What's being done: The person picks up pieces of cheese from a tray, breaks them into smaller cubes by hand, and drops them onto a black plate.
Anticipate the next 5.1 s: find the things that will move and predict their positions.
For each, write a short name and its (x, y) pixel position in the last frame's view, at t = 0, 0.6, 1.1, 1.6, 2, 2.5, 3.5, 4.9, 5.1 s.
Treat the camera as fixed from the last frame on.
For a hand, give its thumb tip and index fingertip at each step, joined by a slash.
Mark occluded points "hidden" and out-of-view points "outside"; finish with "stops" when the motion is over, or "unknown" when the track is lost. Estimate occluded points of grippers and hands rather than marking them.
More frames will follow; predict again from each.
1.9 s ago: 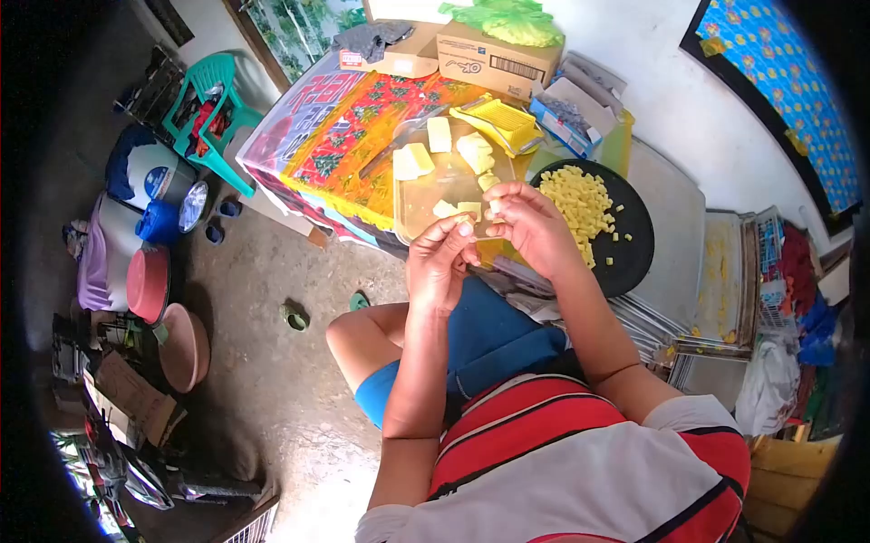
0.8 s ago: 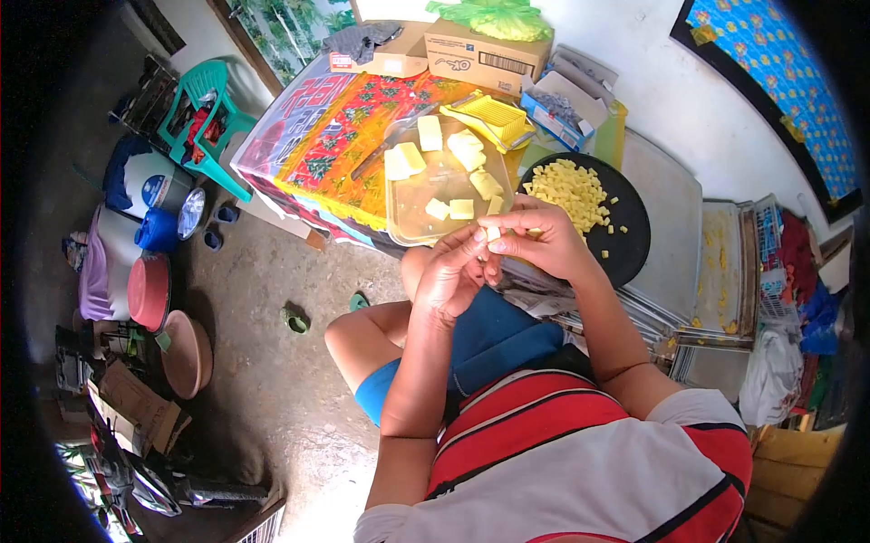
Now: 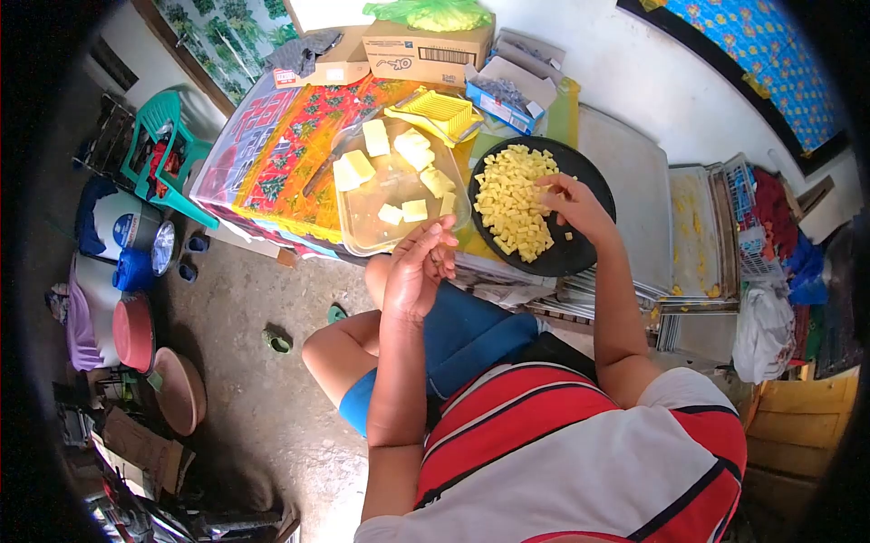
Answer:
small yellow cheese piece: hidden (492, 225) (477, 231) (481, 228) (527, 211) hidden hidden hidden hidden
left hand: (433, 228)/(449, 220) (483, 239)/(478, 220) (466, 237)/(474, 227) (450, 230)/(464, 222) (482, 238)/(482, 235) (547, 241)/(548, 227) (367, 239)/(365, 232) (360, 220)/(374, 222) (348, 225)/(366, 218)
right hand: (545, 203)/(538, 189) (500, 234)/(492, 216) (491, 237)/(478, 222) (491, 230)/(473, 212) (531, 222)/(525, 205) (569, 221)/(563, 215) (390, 225)/(384, 197) (384, 226)/(374, 204) (388, 218)/(382, 197)

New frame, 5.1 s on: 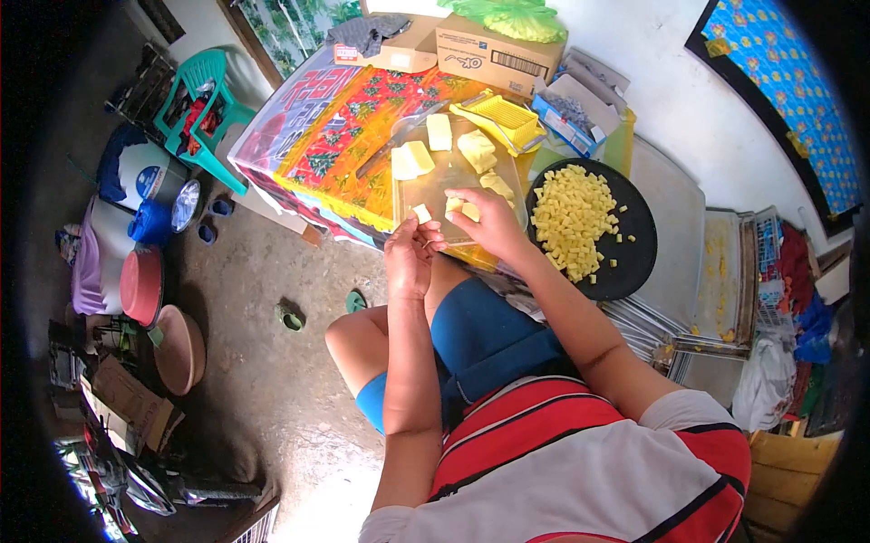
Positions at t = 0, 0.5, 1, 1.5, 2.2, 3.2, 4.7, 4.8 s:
small yellow cheese piece: (423, 213) (451, 227) (514, 234) (535, 242) (530, 252) (606, 258) stops
left hand: (409, 217)/(428, 212) (436, 219)/(456, 229) (507, 251)/(506, 230) (525, 256)/(522, 234) (520, 253)/(525, 234) (609, 259)/(600, 260) (600, 263)/(592, 257) (605, 269)/(598, 263)
right hand: (452, 217)/(449, 194) (457, 226)/(440, 212) (521, 243)/(513, 217) (543, 252)/(536, 208) (539, 256)/(531, 226) (617, 260)/(611, 250) (613, 267)/(608, 255) (613, 269)/(609, 255)

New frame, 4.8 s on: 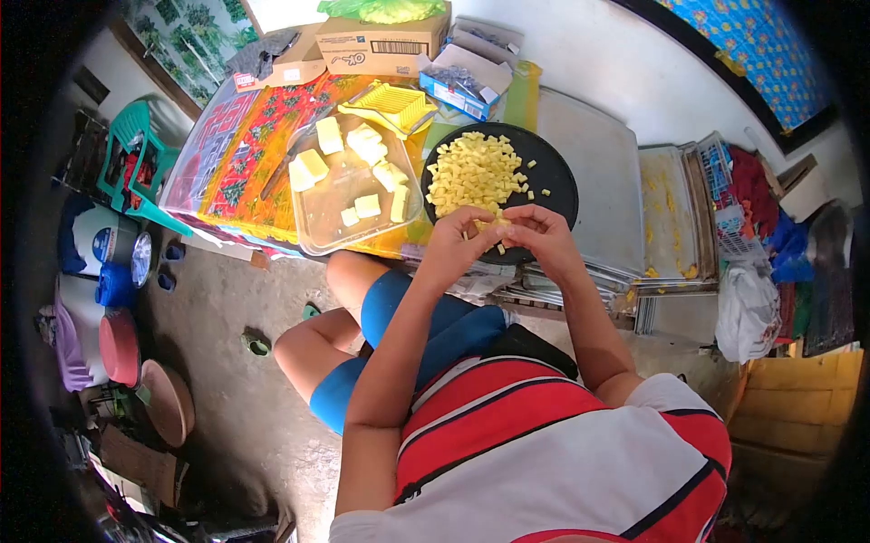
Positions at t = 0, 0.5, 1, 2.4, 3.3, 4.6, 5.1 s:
small yellow cheese piece: hidden hidden hidden (432, 240) (408, 202) (324, 235) (327, 235)
left hand: (498, 232)/(492, 226) (491, 224)/(495, 225) (497, 236)/(488, 232) (417, 204)/(442, 203) (394, 202)/(404, 206) (271, 221)/(316, 192) (270, 224)/(311, 189)
right hand: (510, 229)/(505, 216) (513, 231)/(507, 216) (515, 232)/(516, 217) (497, 207)/(499, 201) (415, 202)/(407, 192) (334, 240)/(324, 222) (335, 244)/(321, 228)

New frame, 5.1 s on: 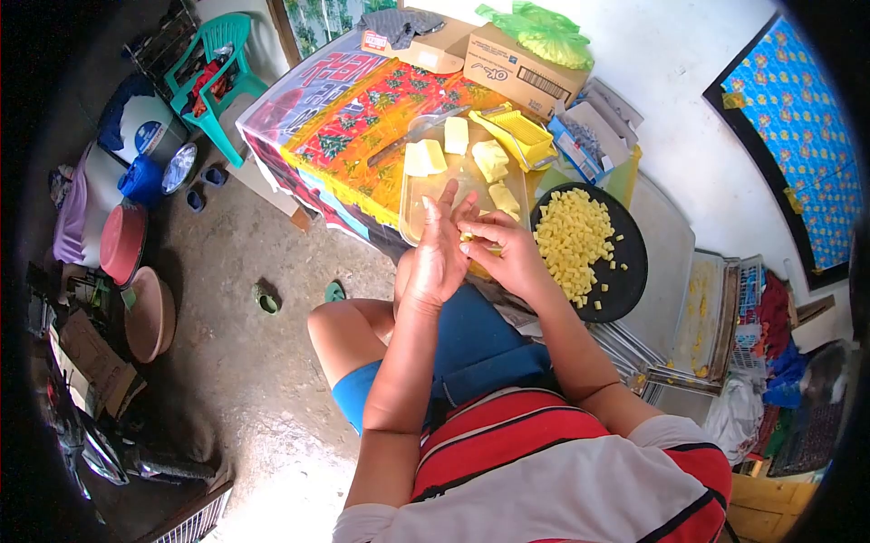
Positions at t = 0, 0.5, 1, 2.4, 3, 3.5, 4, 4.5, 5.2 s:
small yellow cheese piece: (466, 236) (483, 229) (489, 228) (498, 227) (491, 231) (495, 228) (493, 229) (499, 237) hidden
left hand: (422, 200)/(458, 184) (473, 223)/(479, 207) (481, 232)/(487, 230) (470, 229)/(478, 226) (477, 230)/(480, 234) (483, 230)/(484, 229) (487, 234)/(489, 231) (488, 233)/(492, 233) (509, 230)/(535, 235)
right hand: (470, 247)/(463, 226) (491, 229)/(483, 215) (495, 235)/(488, 216) (502, 232)/(498, 217) (501, 234)/(493, 218) (502, 234)/(497, 219) (503, 235)/(497, 220) (505, 241)/(498, 225) (601, 268)/(600, 260)

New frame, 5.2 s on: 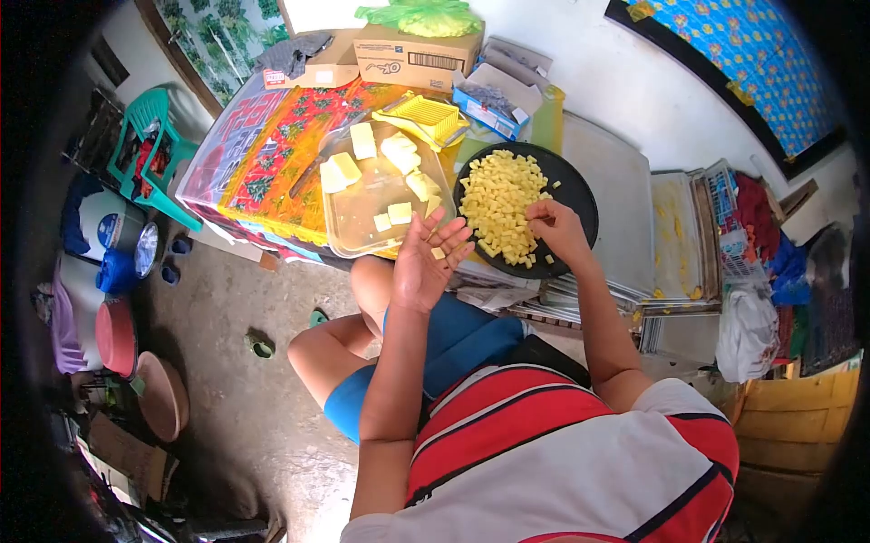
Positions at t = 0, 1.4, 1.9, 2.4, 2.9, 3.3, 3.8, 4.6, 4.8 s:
small yellow cheese piece: (438, 252) (443, 247) (446, 247) (446, 248) (440, 253) hidden hidden (374, 246) (391, 251)
left hand: (412, 216)/(445, 212) (429, 249)/(439, 242) (435, 250)/(442, 238) (434, 248)/(447, 249) (431, 254)/(442, 255) (379, 247)/(387, 243) (370, 250)/(372, 242) (375, 253)/(380, 243) (382, 256)/(394, 250)
right hand: (535, 221)/(532, 214) (451, 250)/(444, 242) (456, 245)/(450, 244) (453, 250)/(445, 233) (443, 267)/(434, 240) (409, 236)/(398, 216) (383, 219)/(380, 212) (385, 242)/(382, 233) (399, 264)/(381, 241)

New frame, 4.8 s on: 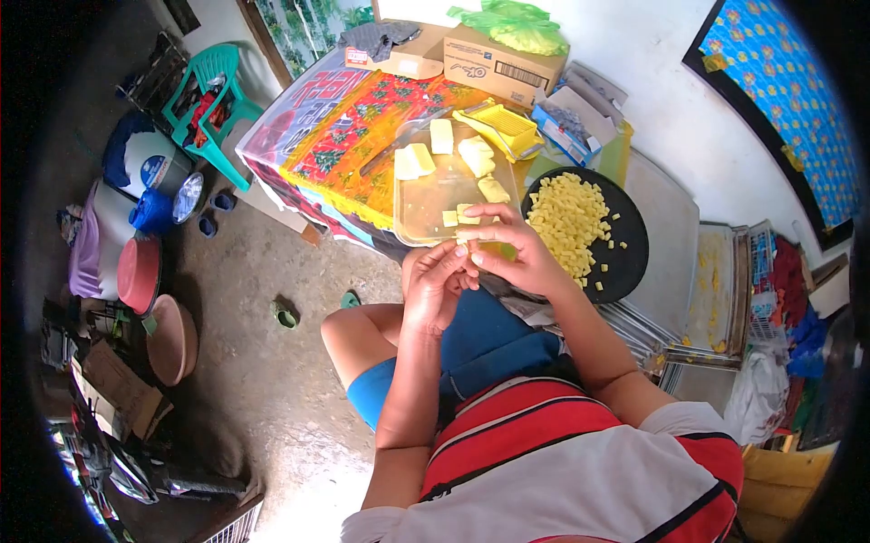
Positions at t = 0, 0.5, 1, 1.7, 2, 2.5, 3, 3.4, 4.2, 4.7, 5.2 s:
small yellow cheese piece: (470, 246) (501, 259) (530, 272) hidden hidden hidden hidden hidden hidden hidden hidden
left hand: (460, 250)/(471, 246) (493, 258)/(505, 258) (519, 267)/(534, 272) (520, 261)/(528, 256) (480, 247)/(486, 242) (445, 249)/(453, 243) (496, 250)/(502, 246) (561, 255)/(564, 254) (582, 245)/(581, 244) (578, 244)/(579, 244) (593, 251)/(588, 249)
right hand: (476, 260)/(464, 234) (507, 268)/(493, 248) (534, 284)/(525, 262) (611, 243)/(608, 227) (551, 237)/(548, 222) (478, 265)/(470, 248) (598, 249)/(597, 242) (601, 250)/(604, 249) (595, 248)/(594, 238) (588, 247)/(588, 233) (607, 248)/(606, 235)

